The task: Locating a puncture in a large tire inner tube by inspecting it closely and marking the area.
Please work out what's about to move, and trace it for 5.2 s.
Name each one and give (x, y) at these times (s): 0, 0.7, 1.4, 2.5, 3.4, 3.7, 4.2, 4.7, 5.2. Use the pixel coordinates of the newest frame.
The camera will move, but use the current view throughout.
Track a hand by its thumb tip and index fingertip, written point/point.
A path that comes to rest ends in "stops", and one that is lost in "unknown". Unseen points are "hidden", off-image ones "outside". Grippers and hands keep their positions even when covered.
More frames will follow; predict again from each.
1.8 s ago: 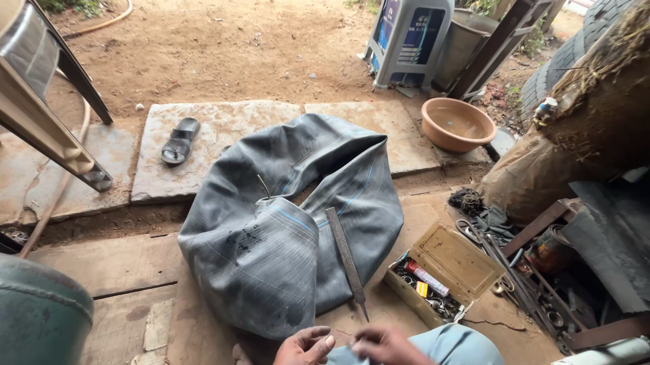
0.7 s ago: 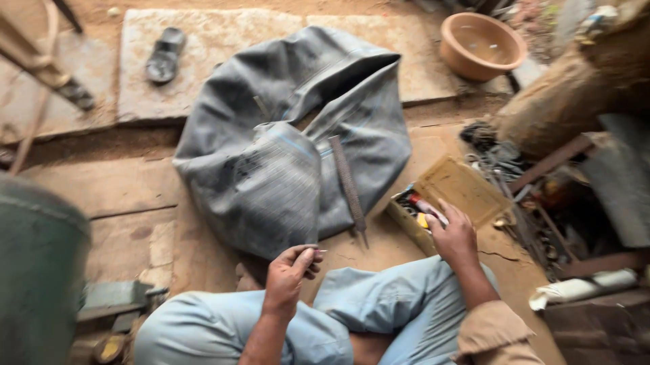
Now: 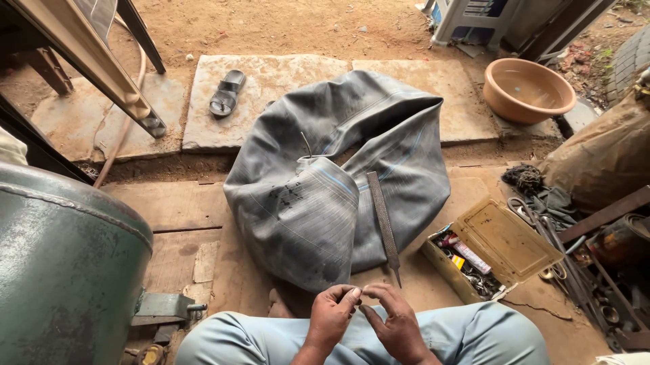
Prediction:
sewing needle with red thread: (361, 295) (370, 302) (369, 296) (384, 278) (383, 290) (391, 284) (415, 269) (400, 256) (386, 265)
left hand: (357, 290)/(361, 294) (361, 299)/(365, 297) (355, 293)/(362, 287) (333, 269)/(341, 269) (377, 302)/(381, 295) (364, 293)/(370, 294) (357, 290)/(361, 292) (345, 274)/(353, 267) (350, 280)/(354, 264)
right hand: (362, 309)/(366, 289) (381, 302)/(376, 305) (377, 304)/(375, 304) (439, 264)/(438, 266) (395, 269)/(394, 271) (443, 243)/(440, 245) (496, 238)/(493, 238) (497, 230)/(492, 229) (417, 260)/(418, 250)

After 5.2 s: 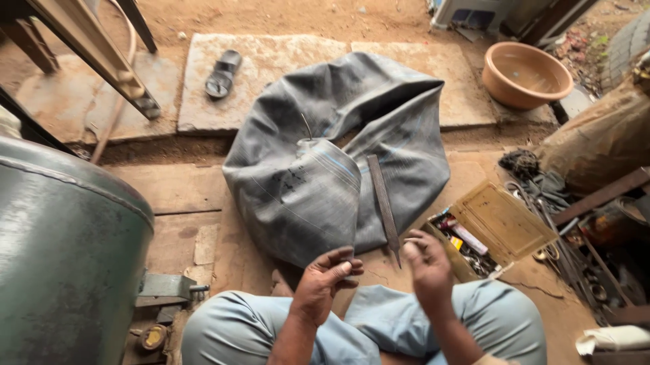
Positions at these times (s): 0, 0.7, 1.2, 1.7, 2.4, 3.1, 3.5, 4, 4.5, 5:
sewing needle with red thread: (381, 250) (363, 271) (368, 274) (366, 269) (364, 264) (362, 269) (365, 260) (363, 267) (363, 265) (367, 256)
left hand: (345, 265)/(349, 250) (351, 268)/(357, 264) (361, 275)/(362, 276) (347, 262)/(349, 268) (343, 261)/(339, 250) (349, 264)/(353, 267) (349, 264)/(352, 269) (355, 267)/(358, 271) (358, 264)/(357, 265) (336, 253)/(336, 257)
right hand: (411, 246)/(413, 237) (369, 275)/(366, 273) (376, 270)/(373, 271) (384, 263)/(381, 265) (384, 263)/(378, 265) (374, 273)/(372, 272) (382, 262)/(377, 260) (376, 265)/(369, 264) (373, 262)/(368, 266) (394, 255)/(391, 257)

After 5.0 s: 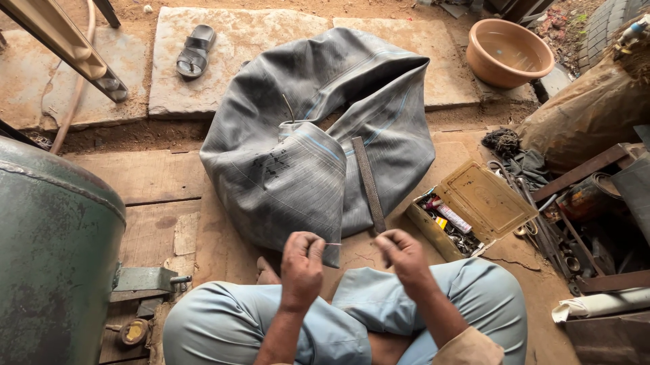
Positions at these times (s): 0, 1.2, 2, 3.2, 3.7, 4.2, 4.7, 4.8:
sewing needle with red thread: (352, 242) (349, 249) (401, 228) (433, 234) (433, 232) (338, 218) (344, 202) (364, 212)
left hand: (321, 240)/(321, 244) (345, 254)/(348, 256) (356, 269)/(359, 276) (352, 268)/(356, 279) (347, 263)/(351, 274) (234, 215)/(236, 224) (227, 169)/(226, 183) (248, 205)/(248, 211)
right hand: (380, 240)/(377, 242) (357, 249)/(351, 245) (449, 173)/(444, 179) (547, 170)/(545, 171) (555, 177)/(551, 179) (468, 216)/(466, 219) (468, 216)/(461, 218) (490, 208)/(483, 208)

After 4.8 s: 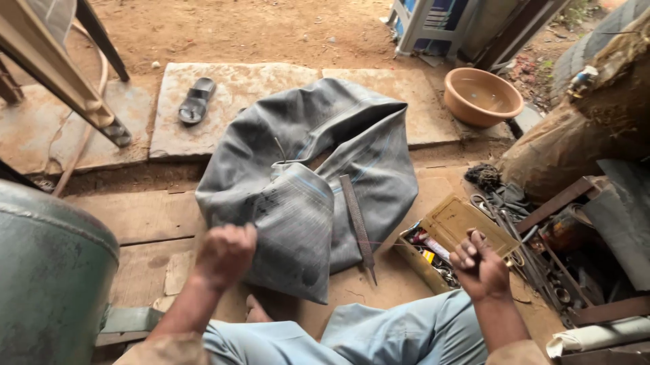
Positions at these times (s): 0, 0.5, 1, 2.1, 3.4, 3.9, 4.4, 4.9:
large grey rubber inner tube: (308, 184) (308, 184) (308, 184) (308, 184) (308, 184) (308, 184) (308, 172) (309, 162)
sewing needle with red thread: (355, 241) (381, 273) (377, 272) (370, 266) (360, 260) (361, 253) (466, 249) (375, 257)
left hand: (243, 237)/(243, 243) (284, 309)/(285, 313) (288, 287)/(280, 295) (279, 276)/(280, 270) (266, 270)/(266, 267) (267, 264)/(268, 262) (302, 281)/(302, 287) (293, 262)/(295, 259)
right hand: (478, 233)/(470, 234) (479, 233)/(475, 234) (480, 240)/(477, 242) (480, 242)/(478, 245) (477, 237)/(474, 241) (488, 229)/(484, 232) (477, 229)/(477, 225) (386, 245)/(381, 241)

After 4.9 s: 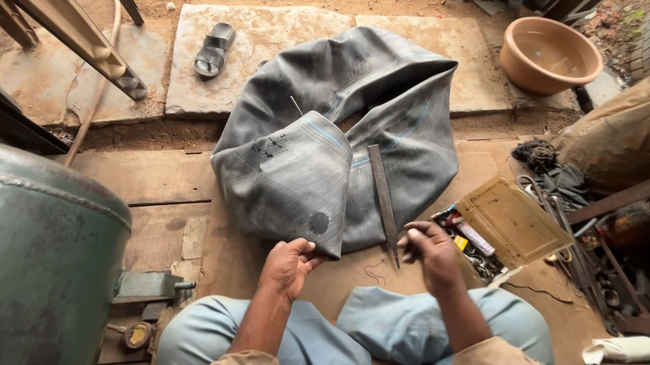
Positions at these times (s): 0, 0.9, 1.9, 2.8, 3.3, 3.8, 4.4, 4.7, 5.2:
large grey rubber inner tube: (334, 137) (326, 125) (318, 136) (323, 138) (323, 137) (325, 137) stops
sewing needle with red thread: (400, 243) (361, 237) (331, 224) (333, 231) stops
left hand: (311, 243)/(313, 240) (325, 234)/(317, 232) (327, 237)/(318, 236) (308, 224)/(315, 227) (310, 221)/(313, 222) (312, 222)/(317, 230) (311, 222)/(316, 230) (313, 224)/(319, 234) (305, 225)/(314, 225)
right hand: (414, 232)/(408, 227) (371, 241)/(368, 238) (335, 218)/(333, 215) (338, 232)/(334, 232) (342, 230)/(337, 231) (343, 229)/(337, 231) (342, 229)/(336, 231) stops

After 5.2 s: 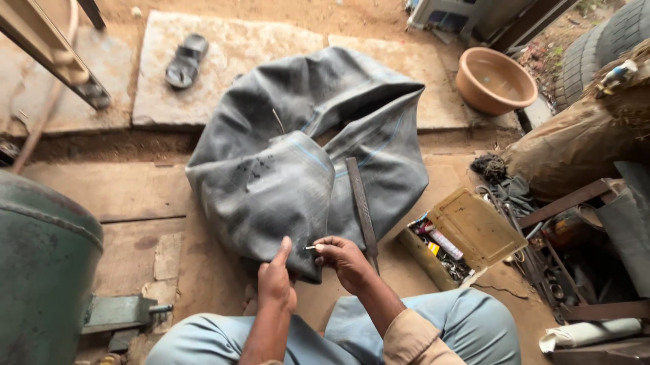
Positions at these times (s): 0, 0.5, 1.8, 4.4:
left hand: (286, 240)/(293, 240) (301, 263)/(300, 264) (309, 264)/(310, 266) (294, 244)/(306, 252)
right hand: (318, 246)/(314, 244) (323, 245)/(321, 246) (308, 260)/(310, 255) unknown

